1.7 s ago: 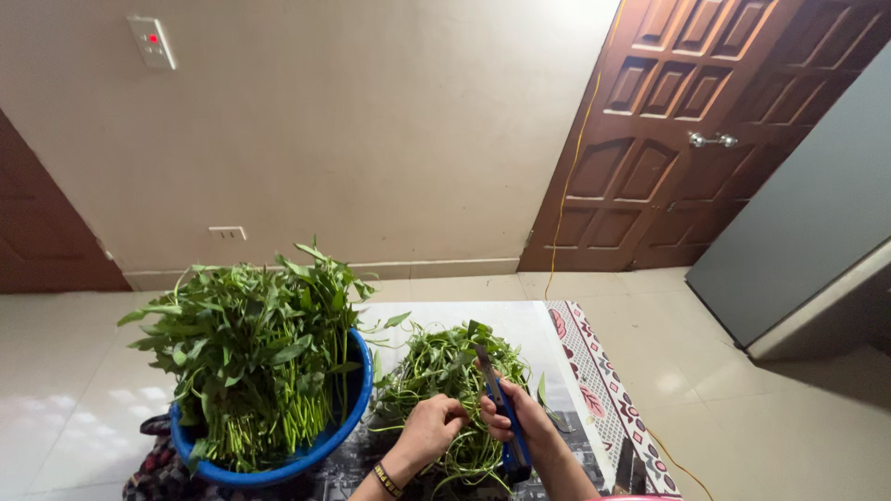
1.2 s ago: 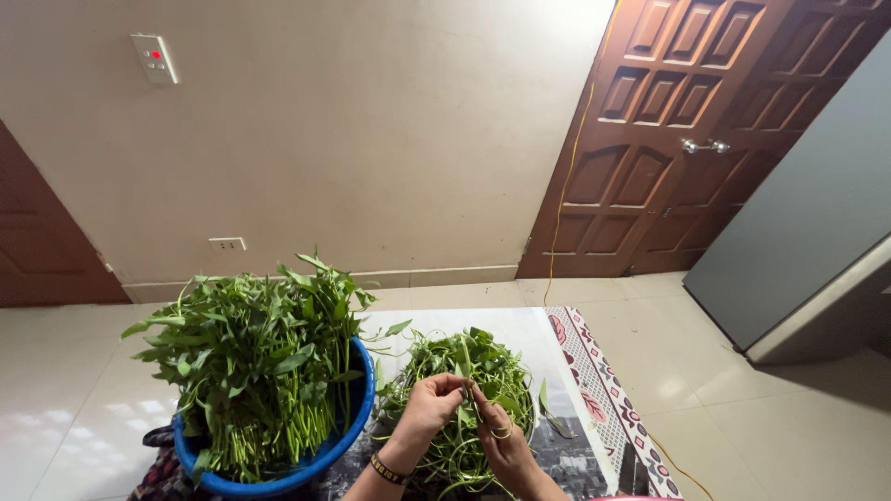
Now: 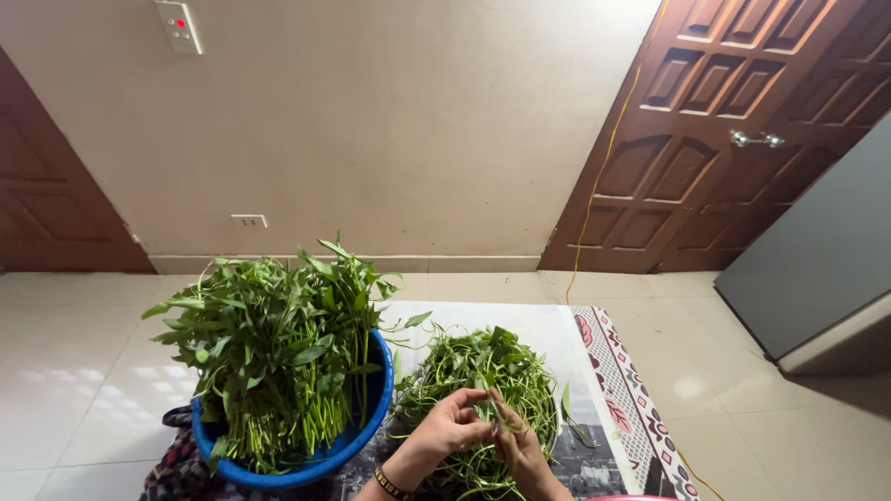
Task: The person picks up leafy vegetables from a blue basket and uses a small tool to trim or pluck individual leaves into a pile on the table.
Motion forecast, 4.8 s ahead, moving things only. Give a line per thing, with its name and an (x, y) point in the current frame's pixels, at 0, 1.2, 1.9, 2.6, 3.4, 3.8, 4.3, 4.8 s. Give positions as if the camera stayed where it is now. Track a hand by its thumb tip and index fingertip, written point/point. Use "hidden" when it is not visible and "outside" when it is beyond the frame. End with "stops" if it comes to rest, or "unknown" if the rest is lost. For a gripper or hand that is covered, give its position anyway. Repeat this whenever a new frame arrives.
blue utility knife: (500, 437) (521, 435) (504, 461) (508, 451) (504, 452) (504, 445) (513, 434) (513, 420)
water spinach stem with small leaves: hidden (361, 334) (486, 355) (493, 371) (488, 380) (490, 382) (493, 390) (500, 395)
left hand: (486, 425)/(488, 399) (370, 367)/(362, 369) (480, 381)/(485, 376) (482, 395)/(490, 392) (484, 431)/(490, 425) (487, 445)/(496, 419) (489, 466)/(495, 411) (491, 483)/(501, 422)
right hand: (498, 423)/(493, 389) (518, 401)/(514, 370) (503, 467)/(493, 433) (500, 453)/(494, 414) (495, 452)/(487, 413) (499, 444)/(491, 405) (504, 427)/(497, 396) (504, 407)/(500, 381)

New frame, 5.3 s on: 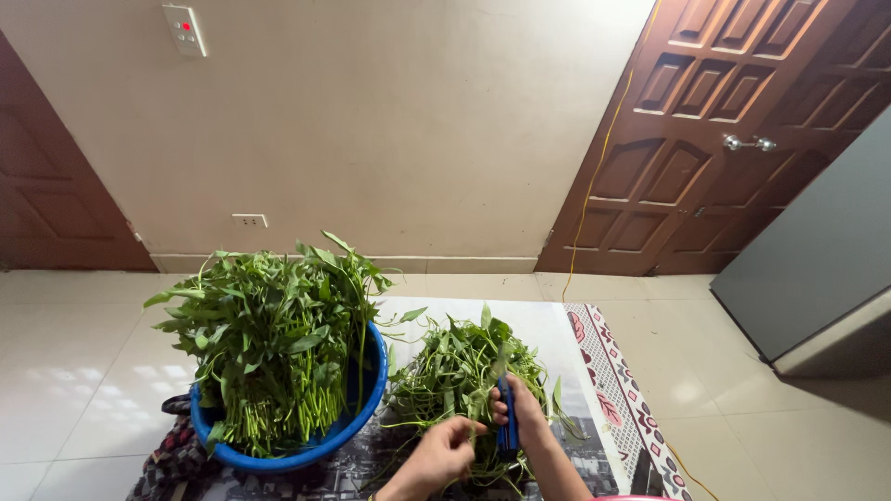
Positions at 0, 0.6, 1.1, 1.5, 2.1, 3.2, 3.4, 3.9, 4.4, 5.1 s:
blue utility knife: (507, 409) (481, 436) (483, 429) (490, 434) (486, 439) (511, 387) (535, 376) (514, 405) (498, 422) (506, 411)
water spinach stem with small leaves: (489, 385) (467, 384) (473, 384) (478, 388) (469, 385) (498, 375) (493, 366) (494, 387) (486, 365) (489, 374)
left hand: (471, 449)/(485, 431) (466, 393)/(466, 390) (472, 411)/(476, 399) (479, 433)/(481, 391) (462, 386)/(462, 385) (492, 421)/(490, 342) (481, 394)/(475, 326) (489, 388)/(496, 400) (482, 399)/(489, 395) (491, 421)/(492, 385)
right hand: (510, 376)/(494, 376) (480, 440)/(475, 403) (482, 424)/(480, 387) (488, 409)/(483, 381) (484, 422)/(482, 388) (513, 361)/(502, 332) (519, 344)/(521, 317) (500, 403)/(513, 353) (499, 423)/(491, 391) (501, 399)/(496, 369)

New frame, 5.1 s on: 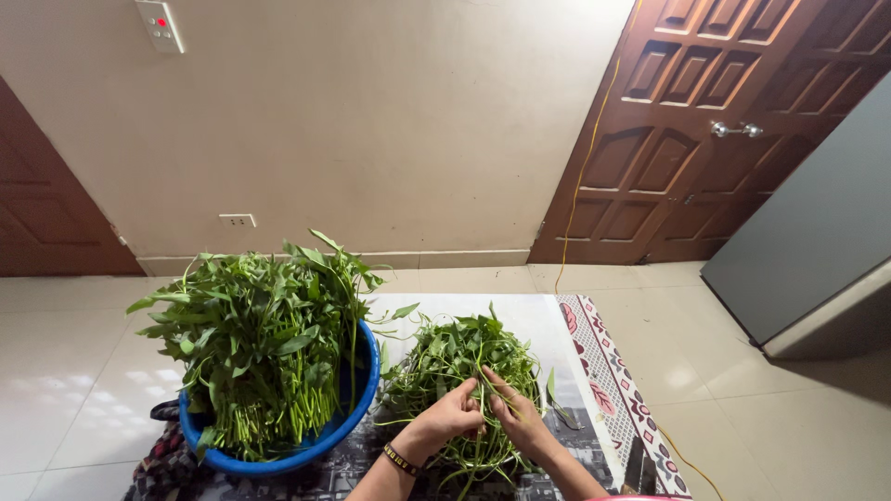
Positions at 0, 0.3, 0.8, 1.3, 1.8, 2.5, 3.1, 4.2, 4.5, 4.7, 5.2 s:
blue utility knife: (497, 406) (505, 402) (503, 425) (491, 420) (496, 422) (513, 411) (520, 389) (503, 414) (499, 415) (495, 413) (518, 408)
water spinach stem with small leaves: (479, 370) (485, 381) (475, 378) (480, 373) (486, 383) (468, 361) (477, 386) (492, 377) (485, 391) (494, 392) hidden
left hand: (482, 418)/(482, 380) (481, 426)/(484, 380) (473, 395)/(474, 392) (476, 404)/(481, 386) (483, 421)/(482, 380) (473, 377)/(472, 352) (452, 420)/(457, 424) (486, 408)/(488, 369) (480, 430)/(481, 371) (483, 427)/(488, 370) (354, 382)/(352, 380)
right hand: (491, 395)/(486, 365) (498, 383)/(488, 355) (498, 395)/(503, 365) (489, 416)/(487, 383) (494, 394)/(490, 368) (510, 383)/(499, 403) (515, 357)/(497, 347) (500, 397)/(496, 364) (499, 389)/(489, 363) (492, 376)/(476, 381) (500, 383)/(502, 366)

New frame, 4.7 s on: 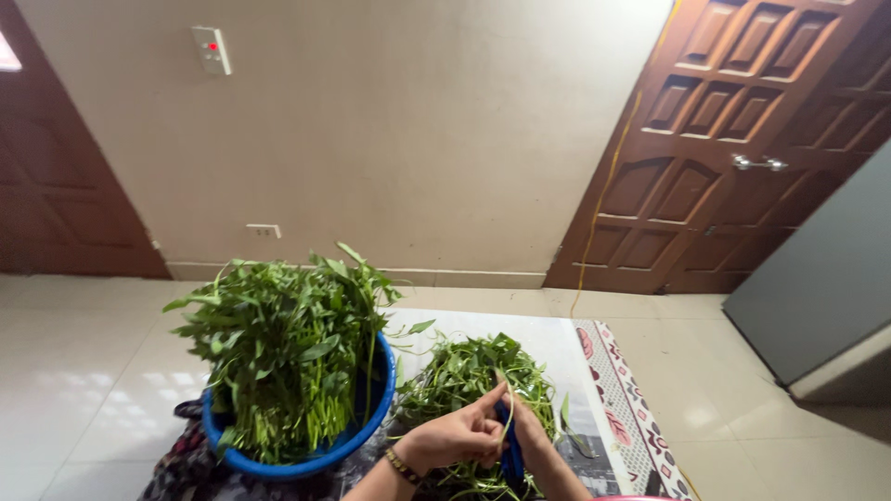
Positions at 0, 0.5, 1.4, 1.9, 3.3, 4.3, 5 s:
blue utility knife: (508, 431) (531, 428) (515, 444) (518, 438) (502, 427) (505, 409) (512, 405)
thick water spinach stem with large leaves: (370, 337) (373, 339) (491, 336) (503, 357) (481, 384) stops
left hand: (497, 441)/(503, 386) (370, 392)/(368, 390) (494, 367)/(497, 355) (495, 393)/(505, 379) (482, 432)/(485, 408) (488, 426)/(498, 392) (458, 437)/(464, 395)
right hand: (507, 394)/(490, 398) (515, 402)/(517, 385) (511, 449)/(506, 410) (514, 440)/(506, 400) (498, 432)/(487, 392) (493, 394)/(488, 369) (510, 372)/(503, 367)

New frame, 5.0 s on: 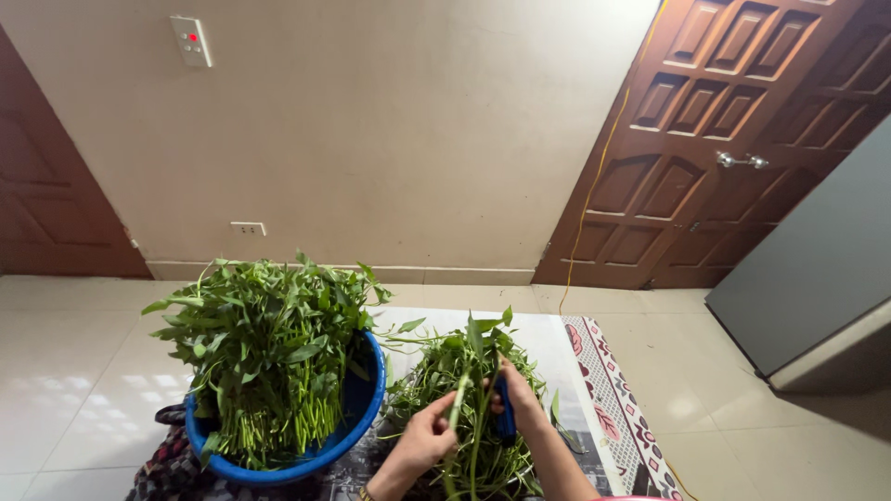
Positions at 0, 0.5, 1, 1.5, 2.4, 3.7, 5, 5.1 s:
blue utility knife: (504, 401) (529, 379) (531, 376) (514, 435) (495, 436) (501, 432) (512, 428) (514, 426)
thick water spinach stem with large leaves: (471, 379) (502, 385) (490, 379) (495, 376) (492, 371) (495, 372) stops
left hand: (451, 435)/(456, 392) (482, 435)/(494, 432) (479, 430)/(487, 435) (476, 428)/(466, 421) (480, 412)/(489, 414) (483, 418)/(494, 407) (494, 414)/(501, 397) (497, 419)/(503, 398)
right hand: (502, 367)/(495, 362) (531, 353)/(512, 340) (538, 347)/(523, 352) (504, 405)/(478, 389) (491, 440)/(494, 399) (498, 434)/(498, 393) (510, 429)/(509, 387) (509, 424)/(509, 384)

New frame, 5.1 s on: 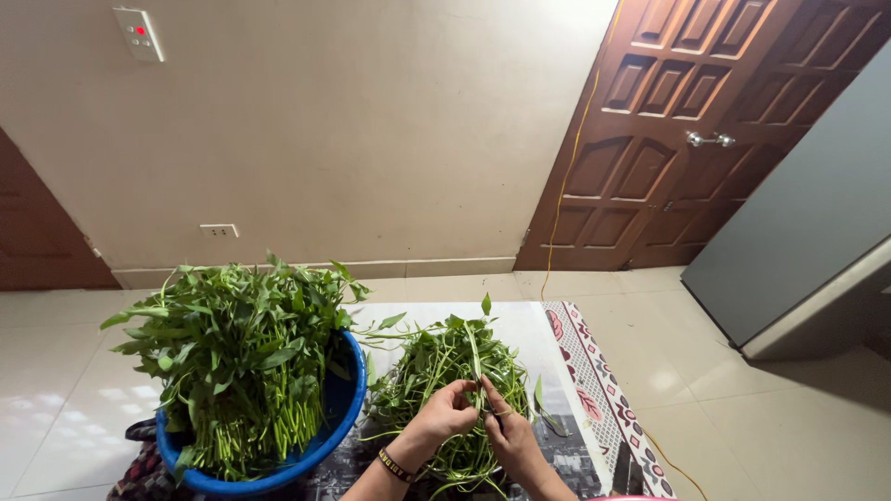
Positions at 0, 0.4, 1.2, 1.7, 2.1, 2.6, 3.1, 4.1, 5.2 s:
blue utility knife: (493, 417) (491, 406) (496, 421) (488, 423) (486, 422) (480, 420) (475, 416) (497, 416) (474, 413)
thick water spinach stem with large leaves: (476, 362) (473, 367) (460, 366) (459, 363) (464, 364) (457, 375) (453, 378) (462, 387) (454, 369)
left hand: (476, 412)/(481, 390) (465, 430)/(478, 400) (459, 391)/(457, 385) (462, 388)/(468, 389) (467, 391)/(473, 383) (459, 434)/(464, 392) (457, 432)/(457, 386) (455, 419)/(457, 418) (455, 421)/(460, 381)
right hand: (487, 416)/(486, 376) (482, 400)/(481, 366) (496, 396)/(486, 417) (483, 407)/(475, 378) (479, 409)/(473, 370) (469, 409)/(462, 375) (467, 410)/(460, 377) (498, 388)/(471, 369) (467, 408)/(464, 369)

